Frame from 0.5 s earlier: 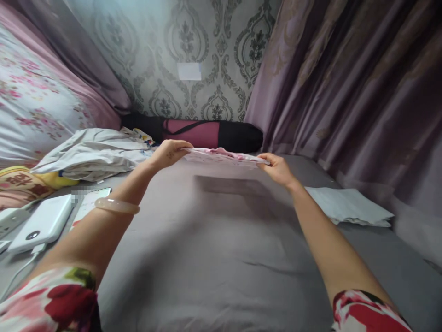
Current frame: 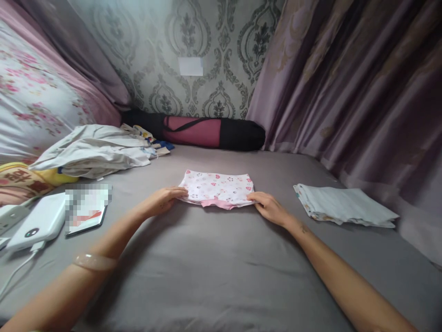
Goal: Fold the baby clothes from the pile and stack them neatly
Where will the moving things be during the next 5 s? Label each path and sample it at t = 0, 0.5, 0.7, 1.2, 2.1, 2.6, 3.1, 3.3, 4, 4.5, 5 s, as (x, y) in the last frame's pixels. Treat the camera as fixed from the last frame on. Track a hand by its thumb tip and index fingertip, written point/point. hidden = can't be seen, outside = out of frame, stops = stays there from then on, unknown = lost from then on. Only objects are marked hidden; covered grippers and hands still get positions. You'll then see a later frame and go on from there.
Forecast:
left hand: (173, 203)/(190, 197) (205, 185)/(210, 180) (214, 184)/(216, 177) (214, 182)/(213, 175) (201, 185)/(201, 181) (188, 183)/(188, 174) (184, 183)/(187, 174) (181, 181)/(185, 174) (176, 180)/(183, 172) (176, 177)/(181, 171) (184, 177)/(187, 172)
right hand: (257, 205)/(245, 201) (231, 191)/(224, 182) (219, 187)/(218, 177) (222, 182)/(221, 174) (236, 183)/(237, 176) (230, 180)/(235, 172) (210, 185)/(215, 176) (201, 187)/(206, 178) (189, 183)/(195, 176) (178, 181)/(183, 173) (200, 176)/(203, 170)

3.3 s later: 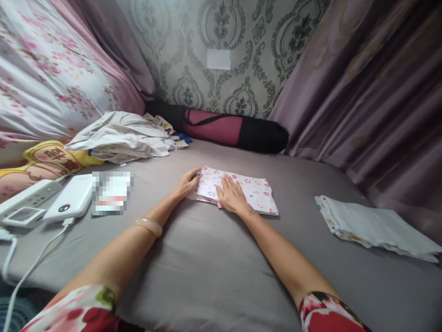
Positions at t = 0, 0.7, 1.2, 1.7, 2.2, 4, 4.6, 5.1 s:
pink patterned baby garment: (235, 191) (235, 190) (233, 192) (233, 190) (236, 191) (228, 189) (262, 179) (367, 207)
left hand: (199, 176)/(203, 170) (194, 175)/(200, 168) (195, 172)/(199, 166) (202, 173)/(204, 168) (224, 180)/(225, 175) unknown
right hand: (219, 185)/(223, 177) (207, 180)/(212, 173) (196, 177)/(201, 168) (218, 174)/(221, 168) (228, 181)/(229, 173) (264, 196)/(263, 194) (290, 201)/(289, 199) (420, 225)/(416, 223)

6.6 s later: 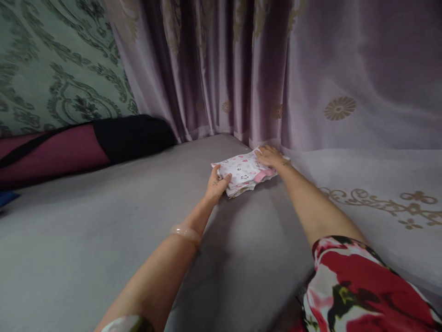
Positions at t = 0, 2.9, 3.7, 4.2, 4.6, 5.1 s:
pink patterned baby garment: (244, 168) (228, 174) stops
right hand: (257, 152)/(259, 149) (149, 229)/(147, 231) (151, 228)/(149, 229) (149, 229)/(146, 232) (120, 219)/(123, 217) (27, 150)/(46, 147)

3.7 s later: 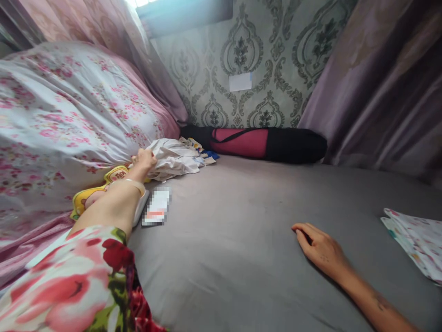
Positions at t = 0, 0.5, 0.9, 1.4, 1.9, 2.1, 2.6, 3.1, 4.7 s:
white long-sleeved baby shirt: (167, 155) (202, 140) (281, 148) (296, 151) (313, 216) (307, 217) (306, 218) (303, 219) (286, 142)
left hand: (158, 158)/(154, 159) (202, 103)/(195, 97) (267, 72)/(268, 73) (285, 82)/(286, 63) (272, 162)/(261, 166) (274, 165)/(266, 170) (282, 181)/(278, 174) (277, 184)/(271, 181) (245, 99)/(245, 103)
right hand: (299, 232)/(292, 231) (300, 233)/(290, 232) (313, 216)/(303, 212) (336, 153)/(322, 150) (372, 170)/(357, 176) (365, 180)/(352, 187) (359, 186)/(347, 192) (348, 187)/(337, 192) (369, 111)/(348, 118)

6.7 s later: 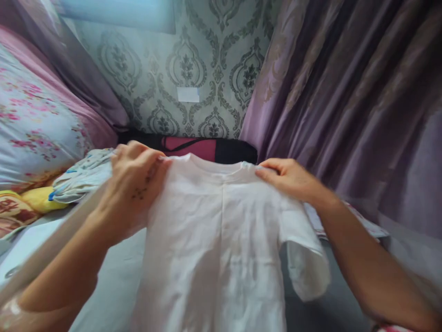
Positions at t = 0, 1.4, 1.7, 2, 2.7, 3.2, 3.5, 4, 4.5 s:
white long-sleeved baby shirt: (218, 244) (209, 231) (209, 228) (212, 224) (219, 224) stops
left hand: (169, 166)/(167, 168) (201, 181)/(198, 182) (200, 182)/(196, 180) (217, 184)/(219, 184) (240, 196)/(238, 188) (244, 200)/(239, 189) (237, 200)/(238, 190) (243, 202)/(238, 189) (235, 201)/(234, 191)
right hand: (257, 171)/(254, 176) (225, 183)/(226, 183) (229, 181)/(229, 184) (257, 200)/(263, 207) (285, 195)/(278, 192) (280, 209)/(276, 212) (235, 195)/(236, 188) (252, 201)/(254, 195) (263, 202)/(267, 197)

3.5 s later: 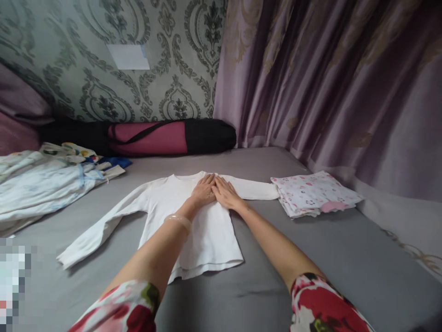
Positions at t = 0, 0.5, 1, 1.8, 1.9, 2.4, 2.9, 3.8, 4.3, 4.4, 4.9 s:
white long-sleeved baby shirt: (199, 226) (199, 226) (199, 226) (186, 222) (185, 222) (192, 217) (194, 219) (185, 223) stops
left hand: (217, 191)/(218, 178) (224, 191)/(218, 178) (214, 194)/(213, 182) (90, 237)/(80, 238) (89, 238)/(78, 241) (56, 210)/(61, 212) (68, 218)/(65, 212) (176, 191)/(174, 181) (158, 198)/(155, 190) (145, 216)/(142, 214) (141, 271)/(128, 287)
right hand: (213, 186)/(215, 177) (234, 189)/(236, 181) (246, 188)/(250, 181) (153, 188)/(149, 185) (151, 189)/(149, 184) (145, 191)/(152, 181) (144, 193)/(147, 184) (200, 185)/(203, 174) (218, 181)/(216, 176) (225, 194)/(223, 196) (233, 249)/(239, 254)

